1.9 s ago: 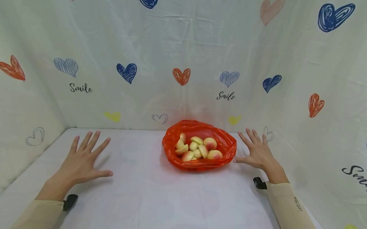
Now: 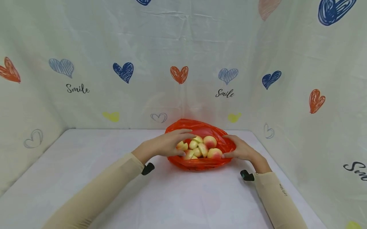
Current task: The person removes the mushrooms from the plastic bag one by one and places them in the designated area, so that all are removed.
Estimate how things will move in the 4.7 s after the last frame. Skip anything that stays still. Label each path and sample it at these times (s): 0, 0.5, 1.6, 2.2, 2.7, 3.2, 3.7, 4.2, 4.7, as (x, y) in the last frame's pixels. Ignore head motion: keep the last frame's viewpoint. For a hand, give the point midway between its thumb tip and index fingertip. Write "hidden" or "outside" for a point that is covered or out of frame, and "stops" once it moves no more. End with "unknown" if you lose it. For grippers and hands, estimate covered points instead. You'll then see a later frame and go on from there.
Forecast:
cream toy mushroom with pink-tipped cap: (182, 146) (182, 146) (182, 148) (183, 149) (184, 149) (183, 147) (183, 142) (181, 134) (165, 132)
left hand: (189, 147) (184, 147) (182, 149) (183, 152) (184, 152) (184, 150) (184, 144) (182, 136) (167, 133)

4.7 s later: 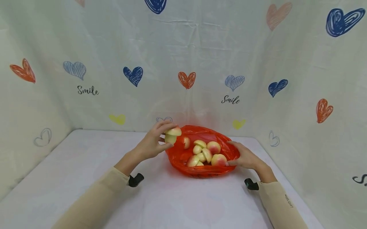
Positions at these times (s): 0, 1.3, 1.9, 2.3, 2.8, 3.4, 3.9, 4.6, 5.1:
cream toy mushroom with pink-tipped cap: (172, 135) (153, 144) (154, 144) (154, 144) (155, 144) stops
left hand: (173, 136) (153, 146) (154, 145) (154, 145) (153, 144) (156, 145) (176, 147) (202, 156) (207, 155)

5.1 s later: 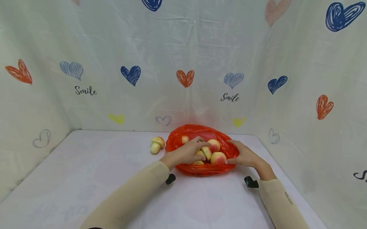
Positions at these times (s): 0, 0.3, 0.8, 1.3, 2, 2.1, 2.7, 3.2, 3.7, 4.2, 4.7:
cream toy mushroom with pink-tipped cap: (205, 154) (205, 154) (205, 154) (206, 154) (206, 153) (206, 153) (207, 150) (209, 148) (206, 149) (185, 147) (155, 145)
left hand: (207, 154) (207, 154) (207, 155) (208, 154) (207, 154) (207, 154) (209, 149) (212, 148) (206, 149) (185, 147) (156, 142)

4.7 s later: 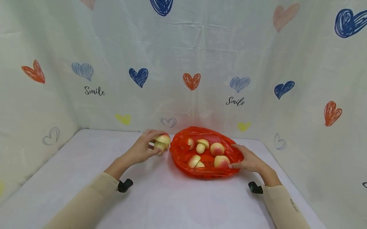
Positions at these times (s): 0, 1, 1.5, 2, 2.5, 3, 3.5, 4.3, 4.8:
cream toy mushroom with pink-tipped cap: (161, 146) (146, 142) stops
left hand: (161, 143) (145, 142) (146, 144) (147, 143) (147, 143) (144, 141) (159, 142) (197, 160) (201, 162)

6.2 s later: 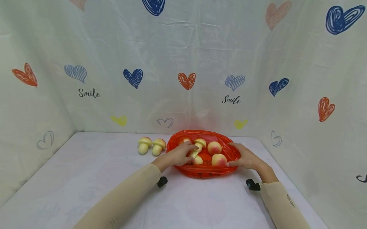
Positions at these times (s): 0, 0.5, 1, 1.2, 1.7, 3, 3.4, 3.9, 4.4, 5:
cream toy mushroom with pink-tipped cap: (196, 158) (195, 155) (196, 156) (196, 156) (198, 156) (199, 149) (187, 147) (161, 144) (142, 145) (130, 143)
left hand: (195, 156) (193, 150) (197, 154) (198, 155) (202, 157) (202, 150) (189, 147) (163, 145) (141, 145) (131, 143)

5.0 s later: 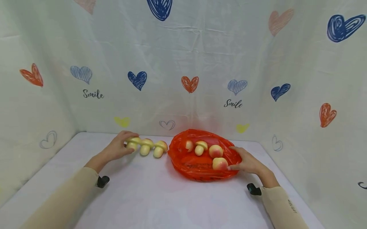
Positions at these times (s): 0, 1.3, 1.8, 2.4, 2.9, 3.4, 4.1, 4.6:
left hand: (133, 144) (131, 144) (132, 144) (130, 144) (142, 145) (165, 147) (197, 152) (203, 150)

